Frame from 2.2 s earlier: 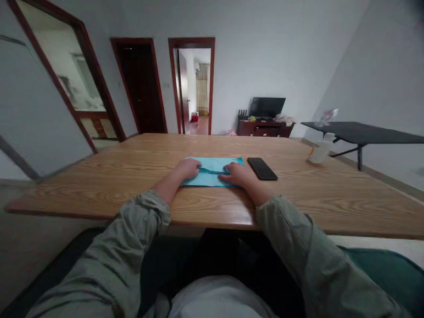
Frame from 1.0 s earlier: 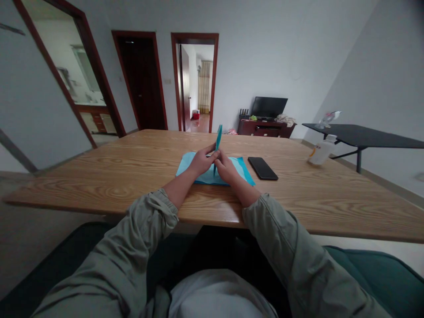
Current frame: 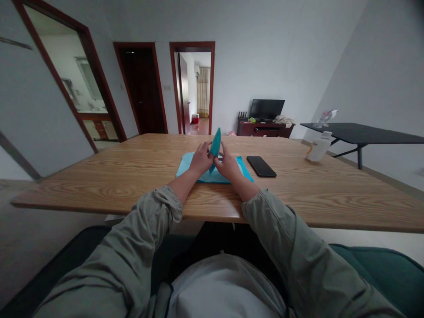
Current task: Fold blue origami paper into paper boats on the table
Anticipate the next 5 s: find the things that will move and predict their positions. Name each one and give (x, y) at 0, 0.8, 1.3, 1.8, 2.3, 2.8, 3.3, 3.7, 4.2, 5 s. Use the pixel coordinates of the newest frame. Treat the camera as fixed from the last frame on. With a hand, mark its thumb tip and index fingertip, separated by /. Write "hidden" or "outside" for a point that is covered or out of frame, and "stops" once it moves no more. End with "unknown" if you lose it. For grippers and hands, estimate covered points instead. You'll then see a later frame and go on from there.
folded blue origami paper: (215, 147) (214, 171) (216, 172) (216, 172) (215, 166) (215, 169) (214, 163) (214, 149) (217, 156) (216, 155)
left hand: (211, 154)/(214, 144) (204, 176)/(209, 169) (215, 182)/(218, 169) (212, 175)/(214, 172) (209, 166)/(213, 155) (214, 170)/(211, 165) (214, 160)/(212, 159) (215, 151)/(210, 150) (218, 156)/(213, 152) (214, 153)/(212, 156)
right hand: (215, 157)/(219, 142) (223, 173)/(220, 165) (220, 176)/(222, 166) (224, 174)/(221, 172) (223, 165)/(223, 165) (221, 169)/(222, 169) (220, 163)/(221, 157) (219, 152)/(222, 150) (219, 154)/(219, 153) (228, 147)/(225, 160)

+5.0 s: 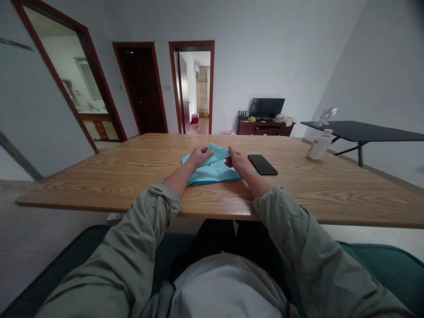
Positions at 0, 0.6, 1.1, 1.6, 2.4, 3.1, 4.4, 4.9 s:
folded blue origami paper: (218, 154) (214, 157) (220, 152) (218, 158) (219, 159) (217, 157) (216, 166) (215, 168)
left hand: (216, 151)/(214, 154) (216, 152)/(214, 155) (223, 156)/(224, 151) (212, 155)/(219, 149) (213, 157)/(218, 150) (217, 158)/(215, 153) (213, 165)/(214, 162) (202, 165)/(209, 164)
right hand: (229, 145)/(226, 158) (217, 166)/(214, 148) (220, 158)/(217, 151) (226, 160)/(222, 149) (227, 162)/(218, 149) (220, 157)/(219, 155) (227, 162)/(223, 161) (230, 164)/(223, 165)

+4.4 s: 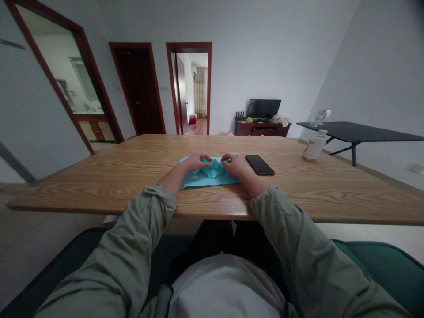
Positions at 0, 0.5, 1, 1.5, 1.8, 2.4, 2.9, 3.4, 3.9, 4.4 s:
left hand: (211, 166)/(212, 162) (199, 166)/(207, 164) stops
right hand: (224, 162)/(221, 162) (228, 164)/(221, 165) (229, 164)/(222, 165) (215, 171)/(214, 169) (211, 179)/(211, 174) (213, 173)/(215, 175) (213, 170)/(214, 173) stops

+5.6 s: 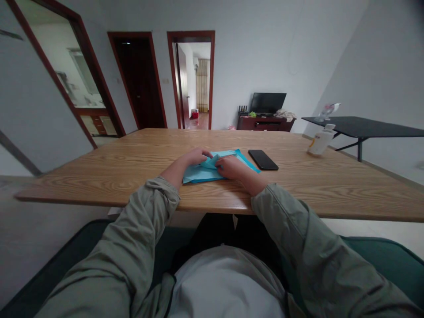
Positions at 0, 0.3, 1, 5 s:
folded blue origami paper: (211, 163) (212, 162) (212, 160) (221, 152)
left hand: (204, 161)/(212, 159) (209, 158)/(214, 158) (208, 158)/(212, 158) (222, 150)/(220, 149)

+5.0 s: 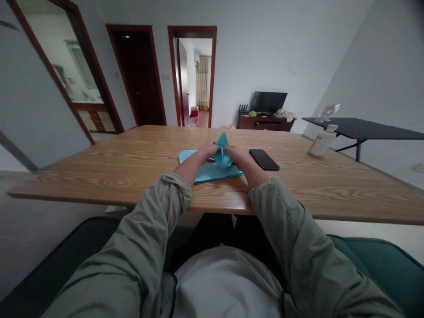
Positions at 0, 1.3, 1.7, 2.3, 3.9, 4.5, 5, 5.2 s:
folded blue origami paper: (223, 151) (215, 145) (226, 138) (229, 137) (222, 132) stops
left hand: (224, 149)/(222, 148) (216, 128)/(221, 137) (212, 131)/(220, 135) (221, 133)/(221, 136) (217, 131)/(216, 131) (220, 132)/(218, 131) stops
right hand: (222, 149)/(222, 151) (223, 143)/(217, 146) (231, 140)/(228, 141) (234, 139)/(229, 140) unknown

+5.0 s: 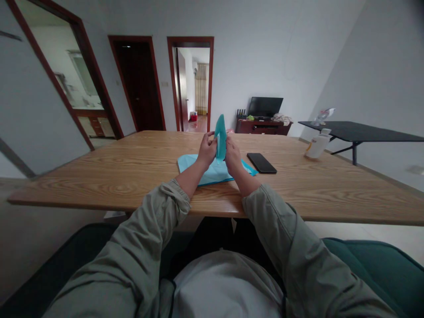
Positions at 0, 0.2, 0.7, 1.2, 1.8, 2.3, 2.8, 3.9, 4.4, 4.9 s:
folded blue origami paper: (221, 138) (221, 138) (223, 138) (223, 139) (224, 140) (224, 138) (223, 142) (219, 159) (225, 151) (230, 155)
left hand: (218, 137)/(216, 133) (218, 138)/(217, 133) (220, 137)/(217, 132) (220, 137)/(218, 133) (222, 139)/(220, 133) (217, 138)/(215, 135) (221, 145)/(217, 138) (220, 143)/(222, 143) (222, 141)/(220, 139) (230, 152)/(230, 149)
right hand: (228, 136)/(222, 137) (226, 137)/(222, 136) (230, 136)/(224, 138) (225, 138)/(219, 141) (225, 138)/(222, 144) (225, 140)/(224, 142) (230, 137)/(223, 139) (222, 152)/(220, 155) (230, 145)/(227, 147) (235, 141)/(232, 149)

